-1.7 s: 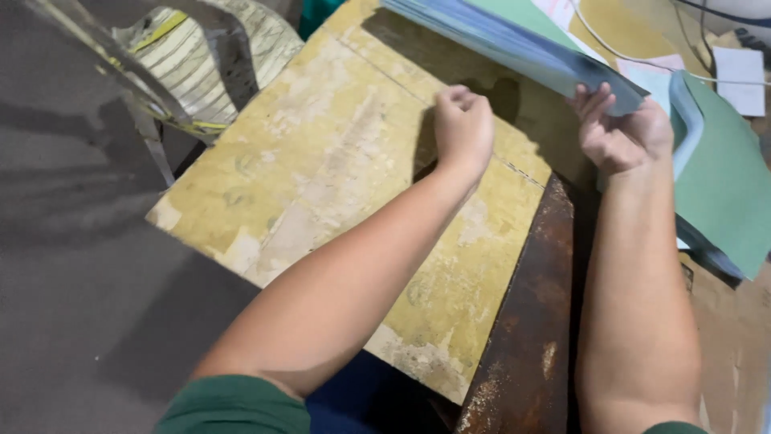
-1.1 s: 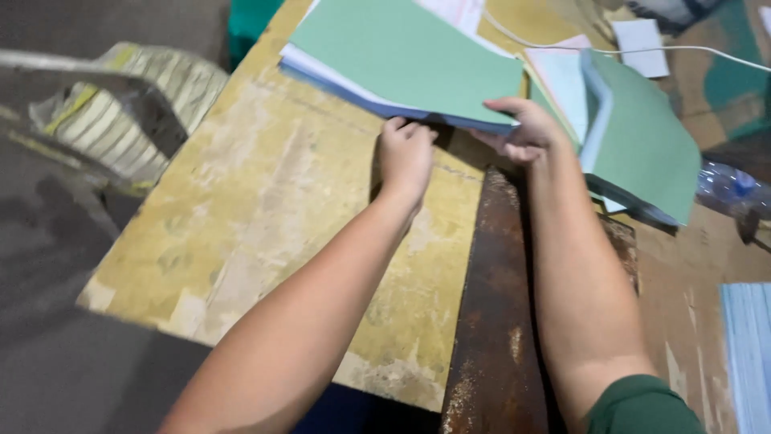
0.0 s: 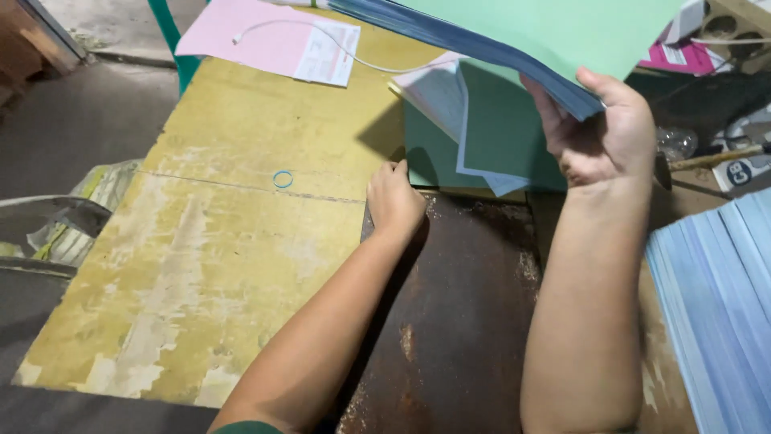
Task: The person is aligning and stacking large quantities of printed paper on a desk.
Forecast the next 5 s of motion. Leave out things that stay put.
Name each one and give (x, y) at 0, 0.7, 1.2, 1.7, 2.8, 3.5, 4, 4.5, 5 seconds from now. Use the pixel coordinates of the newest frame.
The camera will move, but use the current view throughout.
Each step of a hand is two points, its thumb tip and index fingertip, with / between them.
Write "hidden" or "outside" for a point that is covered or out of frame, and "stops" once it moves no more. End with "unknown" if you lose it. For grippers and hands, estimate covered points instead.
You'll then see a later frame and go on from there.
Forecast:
green-covered paper stack: (518, 36) (534, 31) (561, 8) (552, 96) (478, 425) outside (451, 371) (492, 411) (544, 403)
single green cover sheet: (440, 163) (443, 162) (423, 112) (413, 330) (341, 398) hidden hidden hidden hidden
left hand: (403, 192)/(404, 165) (422, 156)/(409, 160) (345, 66)/(347, 67) (295, 375)/(304, 376) outside outside (353, 432)/(332, 386) (368, 408)/(367, 388) outside/(354, 371)
right hand: (583, 71)/(571, 71) (584, 75)/(573, 73) (638, 72)/(607, 47) (662, 201)/(621, 177) outside outside outside/(596, 422) (618, 433)/(594, 388) outside/(696, 416)

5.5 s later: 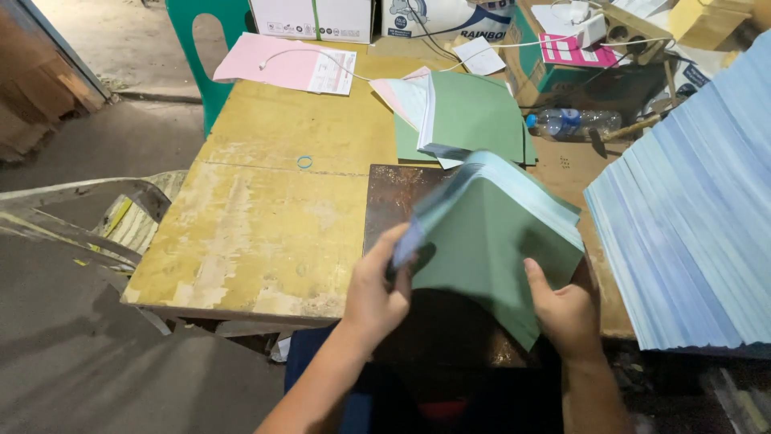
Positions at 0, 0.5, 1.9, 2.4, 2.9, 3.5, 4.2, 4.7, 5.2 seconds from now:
green-covered paper stack: (492, 241) (468, 252) (473, 257) (465, 239) (468, 250) (479, 221) (470, 227) (461, 244) (471, 222)
left hand: (403, 256)/(404, 228) (386, 259)/(354, 239) (397, 264)/(373, 221) (406, 268)/(420, 227) (381, 244)/(357, 206) (371, 251)/(371, 224) (386, 257)/(394, 219) (367, 251)/(350, 216) (368, 253)/(370, 222)
right hand: (534, 262)/(545, 259) (535, 279)/(565, 255) (553, 286)/(579, 251) (506, 247)/(517, 243) (557, 267)/(563, 241) (544, 282)/(557, 265) (513, 251)/(519, 243) (538, 266)/(552, 256) (515, 267)/(523, 280)

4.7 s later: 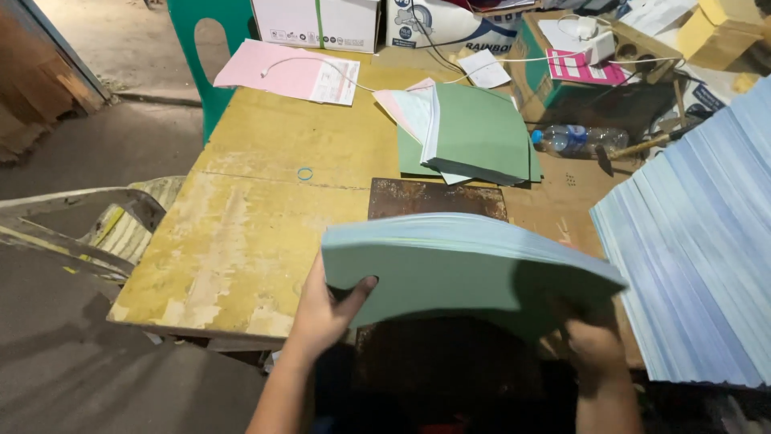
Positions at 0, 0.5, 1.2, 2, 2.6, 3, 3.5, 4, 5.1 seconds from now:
green-covered paper stack: (467, 271) (478, 248) (456, 260) (452, 249) (464, 281) (476, 270) (478, 253) (480, 303) (448, 261)
left hand: (370, 277)/(352, 239) (371, 281)/(373, 247) (375, 290)/(377, 254) (373, 292)/(376, 247) (367, 290)/(351, 243) (362, 274)/(354, 246) (392, 281)/(395, 250) (386, 287)/(364, 246) (371, 275)/(345, 245)
right hand: (546, 295)/(561, 285) (522, 296)/(529, 308) (504, 285)/(510, 281) (502, 278)/(512, 262) (557, 306)/(571, 269) (559, 299)/(579, 266) (516, 292)/(551, 323) (574, 323)/(588, 315) (523, 272)/(534, 260)

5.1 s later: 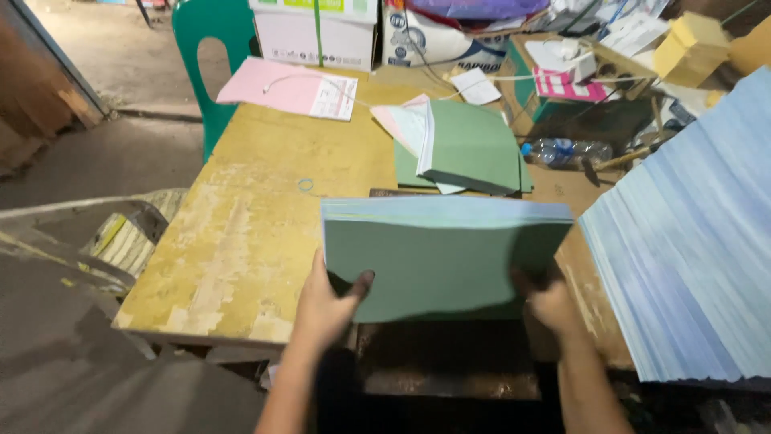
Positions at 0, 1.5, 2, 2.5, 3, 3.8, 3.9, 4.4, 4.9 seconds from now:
green-covered paper stack: (443, 259) (486, 262) (473, 288) (489, 251) (477, 282) (441, 289) (463, 273) (572, 216) (555, 234)
left hand: (370, 272)/(345, 245) (388, 286)/(378, 247) (381, 281)/(367, 252) (392, 286)/(388, 255) (387, 287)/(371, 257) (372, 292)/(295, 270) (382, 290)/(320, 256) (452, 254)/(443, 229) (440, 274)/(428, 247)
right hand: (516, 269)/(526, 258) (567, 337)/(559, 325) (558, 307)/(568, 290) (552, 304)/(558, 331) (568, 304)/(575, 290) (485, 285)/(476, 264) (535, 276)/(527, 248) (579, 268)/(601, 250) (548, 294)/(561, 280)

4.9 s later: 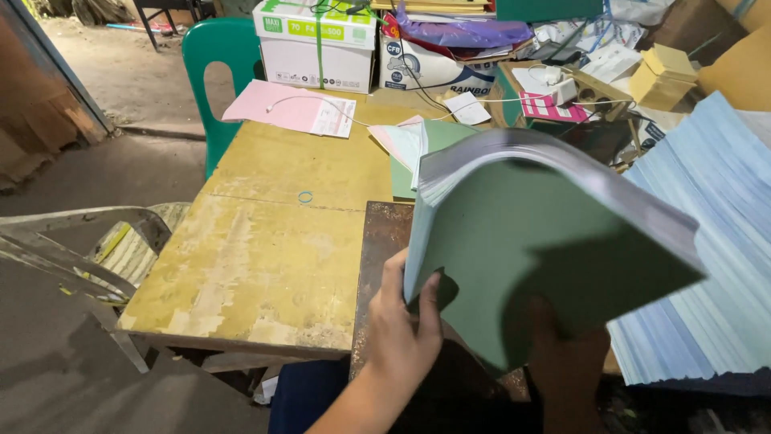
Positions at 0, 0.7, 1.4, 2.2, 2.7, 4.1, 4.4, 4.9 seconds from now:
green-covered paper stack: (536, 241) (522, 207) (516, 225) (512, 206) (488, 229) (485, 252) (432, 282) (412, 309)
left hand: (431, 276)/(420, 252) (436, 266)/(425, 221) (431, 264)/(415, 212) (416, 259)/(403, 215) (422, 275)/(414, 239) (404, 286)/(399, 277) (436, 319)/(444, 317) (404, 361)/(432, 346)
right hand: (534, 300)/(546, 287) (517, 274)/(530, 256) (521, 284)/(534, 270) (519, 284)/(534, 262) (483, 275)/(492, 280) (509, 269)/(525, 248) (522, 284)/(494, 281) (492, 399)/(488, 356)

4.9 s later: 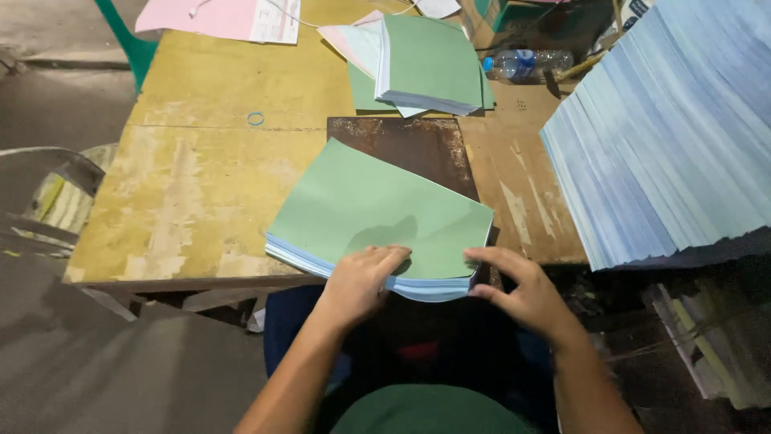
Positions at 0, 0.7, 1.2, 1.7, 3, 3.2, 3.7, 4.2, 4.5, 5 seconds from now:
green-covered paper stack: (385, 223) (387, 233) (394, 248) (420, 259) (439, 181) (432, 200) (438, 196) (435, 204) (438, 174) (433, 191)
left hand: (383, 274)/(409, 256) (384, 289)/(410, 255) (391, 302)/(415, 279) (318, 241)/(301, 245) (338, 186)/(321, 161) (334, 198)/(302, 169) (340, 210)/(322, 181) (335, 193)/(313, 166) (362, 193)/(354, 171) (339, 200)/(325, 175)
right hand: (470, 297)/(465, 259) (460, 266)/(452, 264) (528, 271)/(476, 295) (496, 278)/(490, 254) (551, 207)/(535, 198) (511, 219)/(526, 187) (513, 212)/(526, 191) (516, 209)/(523, 204) (475, 198)/(488, 221) (509, 221)/(518, 206)

